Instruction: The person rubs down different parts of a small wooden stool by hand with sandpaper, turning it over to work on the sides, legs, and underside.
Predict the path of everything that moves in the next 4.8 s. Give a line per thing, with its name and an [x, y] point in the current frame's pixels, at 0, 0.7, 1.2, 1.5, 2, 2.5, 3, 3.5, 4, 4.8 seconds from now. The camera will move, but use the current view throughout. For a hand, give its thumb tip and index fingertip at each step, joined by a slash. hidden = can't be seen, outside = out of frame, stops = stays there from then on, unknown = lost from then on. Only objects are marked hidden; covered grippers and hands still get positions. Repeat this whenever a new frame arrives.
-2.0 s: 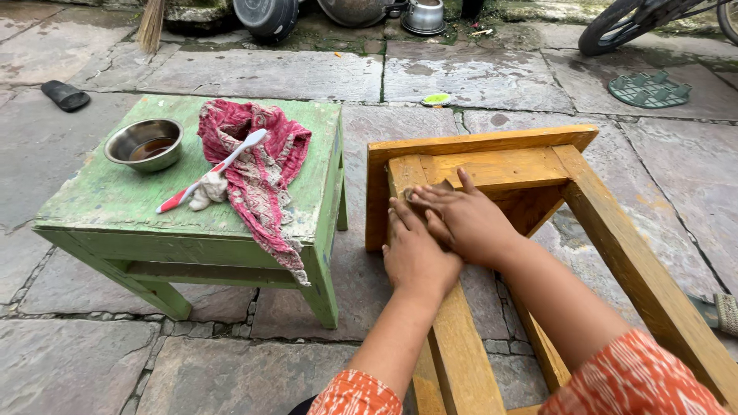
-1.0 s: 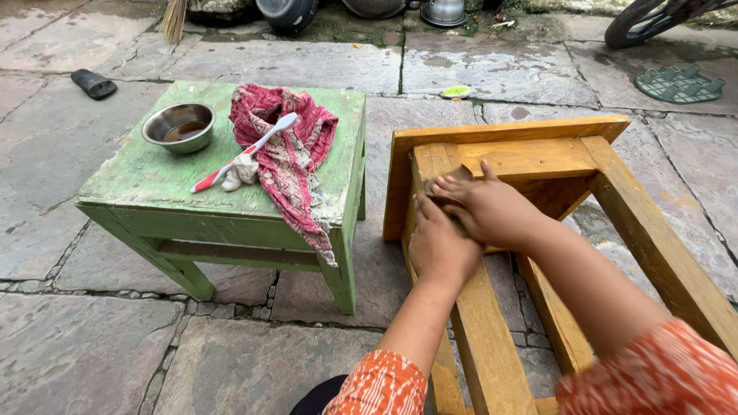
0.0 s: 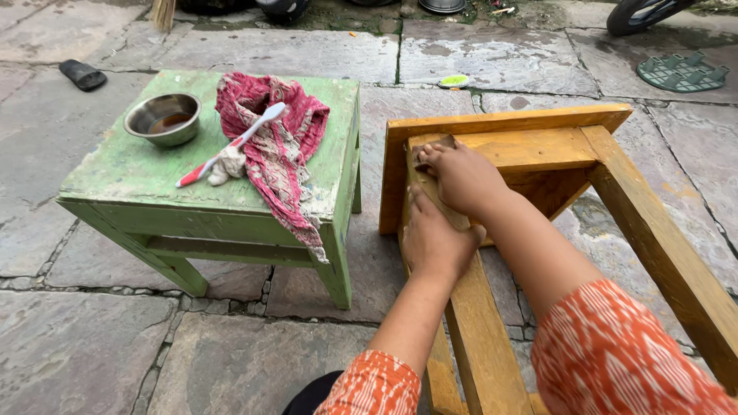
brown piece of sandpaper: [434, 152] [434, 147] [451, 178] [435, 151] [443, 159] [446, 179] [446, 173] [431, 146] [437, 150] [431, 145]
left hand: [481, 230]/[409, 184] [487, 234]/[411, 185] [480, 222]/[409, 184] [480, 228]/[410, 188] [482, 234]/[408, 188] [472, 217]/[403, 182] [479, 223]/[409, 186] [473, 225]/[404, 184] [481, 228]/[406, 183] [486, 220]/[409, 184]
right hand: [435, 176]/[425, 160] [443, 165]/[432, 153] [448, 205]/[442, 184] [439, 174]/[419, 157] [450, 176]/[428, 159] [438, 197]/[428, 185] [447, 195]/[435, 180] [433, 161]/[416, 146] [441, 172]/[422, 157] [446, 167]/[427, 153]

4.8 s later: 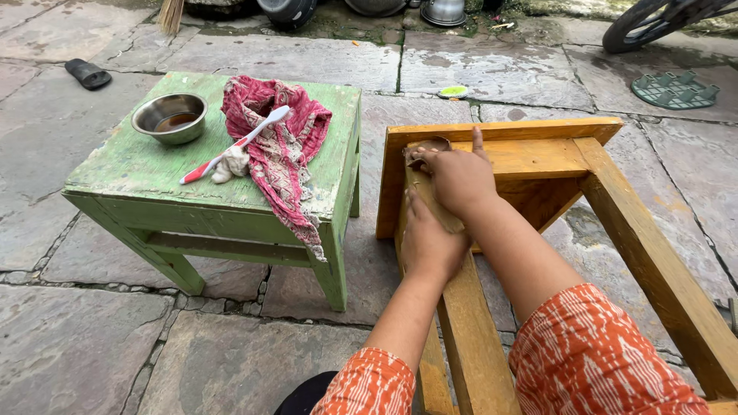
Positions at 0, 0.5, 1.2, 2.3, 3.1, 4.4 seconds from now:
brown piece of sandpaper: [427, 151] [452, 151] [427, 165] [426, 149] [430, 150] [430, 159]
right hand: [441, 172]/[422, 158] [440, 167]/[435, 153] [425, 188]/[413, 172] [425, 165]/[414, 146] [433, 168]/[416, 154] [426, 179]/[418, 167]

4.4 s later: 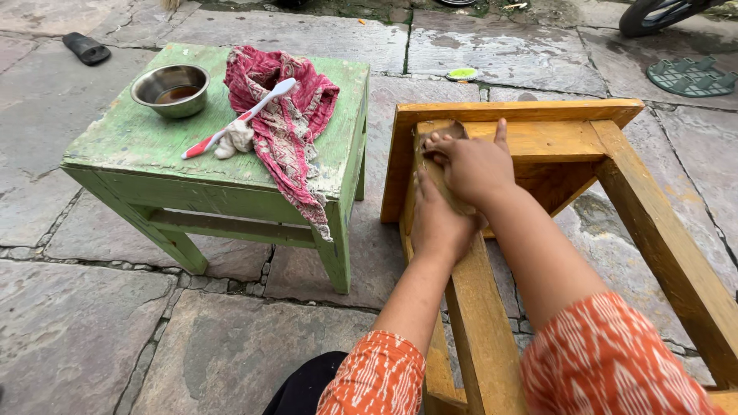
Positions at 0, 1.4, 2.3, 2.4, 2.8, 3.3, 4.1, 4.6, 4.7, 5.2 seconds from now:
brown piece of sandpaper: [442, 138] [439, 136] [475, 335] [492, 380] [492, 302] [509, 385] [489, 370] [475, 290] [479, 291] [492, 348]
left hand: [487, 214]/[413, 170] [474, 203]/[408, 165] [400, 283]/[420, 251] [404, 313]/[427, 274] [407, 343]/[445, 293] outside/[504, 406] outside/[464, 376] [444, 335]/[455, 284] [446, 338]/[456, 285] [460, 404]/[466, 349]
right hand: [437, 160]/[428, 147] [441, 157]/[427, 146] [467, 391]/[458, 344] outside/[470, 388] [458, 359]/[473, 295] outside/[490, 402] outside/[481, 404] [465, 361]/[459, 302] [468, 362]/[464, 302] outside/[481, 373]

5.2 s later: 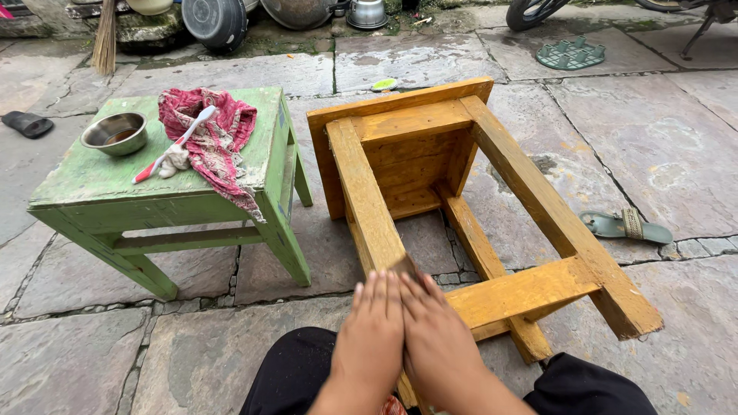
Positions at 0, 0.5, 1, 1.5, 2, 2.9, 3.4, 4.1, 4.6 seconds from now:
brown piece of sandpaper: [402, 271] [400, 236] [390, 214] [405, 288] [386, 210] [396, 228] [428, 319] [489, 267] [542, 262]
left hand: [389, 320]/[386, 278] [383, 279]/[385, 240] [373, 250]/[376, 215] [392, 346]/[391, 295] [371, 243]/[371, 211] [382, 269]/[383, 232] [425, 372]/[414, 326] [455, 311]/[479, 269] [429, 296]/[408, 257]
right hand: [405, 335]/[395, 290] [393, 285]/[385, 248] [382, 259]/[378, 224] [403, 359]/[394, 308] [382, 256]/[372, 220] [391, 277]/[386, 238] [430, 389]/[422, 342] [489, 314]/[481, 280] [543, 290]/[531, 272]

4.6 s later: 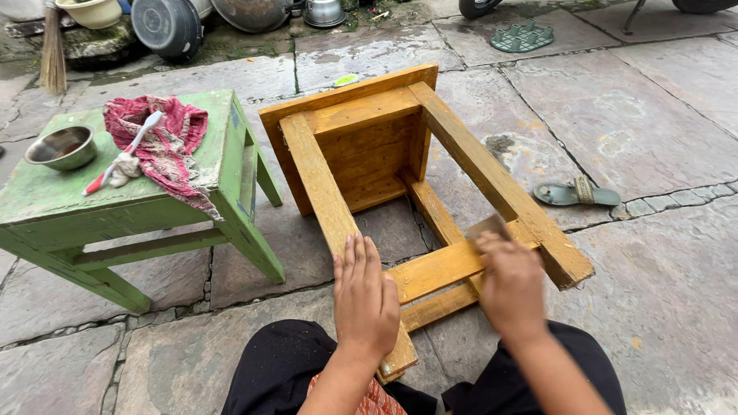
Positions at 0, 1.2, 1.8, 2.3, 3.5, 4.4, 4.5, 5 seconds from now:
brown piece of sandpaper: [489, 232] [477, 246] [419, 259] [418, 264] [410, 264] [414, 282] [402, 281] [447, 254]
left hand: [385, 275]/[364, 241] [390, 271]/[365, 242] [407, 293]/[410, 272] [413, 305]/[415, 288] [404, 292]/[395, 256] [361, 261]/[353, 228] [359, 261]/[348, 228] [388, 259]/[352, 226]
right hand: [492, 258]/[480, 242] [480, 277]/[462, 261] [430, 283]/[425, 275] [441, 278]/[425, 249] [424, 283]/[405, 244] [416, 324]/[409, 287] [402, 319]/[393, 282] [438, 285]/[439, 269]

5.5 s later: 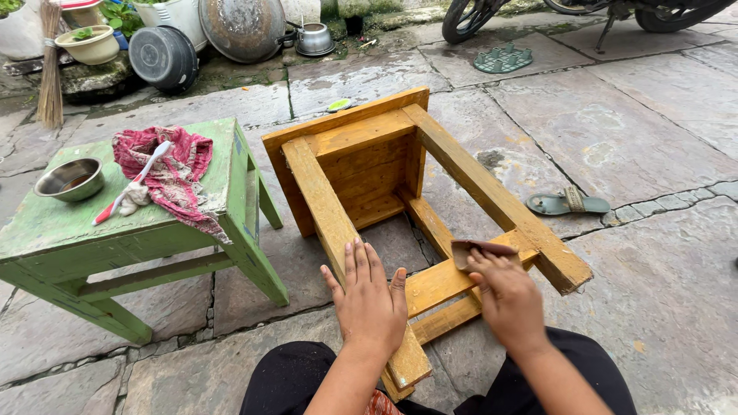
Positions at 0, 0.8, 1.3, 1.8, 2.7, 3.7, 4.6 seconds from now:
brown piece of sandpaper: [480, 252] [434, 288] [458, 268] [486, 253] [455, 261] [407, 285] [420, 304]
left hand: [400, 272]/[364, 245] [400, 275]/[363, 248] [403, 274]/[365, 247] [403, 273]/[364, 247] [400, 272]/[367, 247] [389, 280]/[368, 244] [392, 311]/[367, 269]
right hand: [474, 270]/[469, 259] [432, 313]/[424, 295] [452, 291]/[445, 284] [480, 275]/[472, 260] [465, 287]/[450, 279] [411, 313]/[405, 277] [431, 325]/[409, 306]

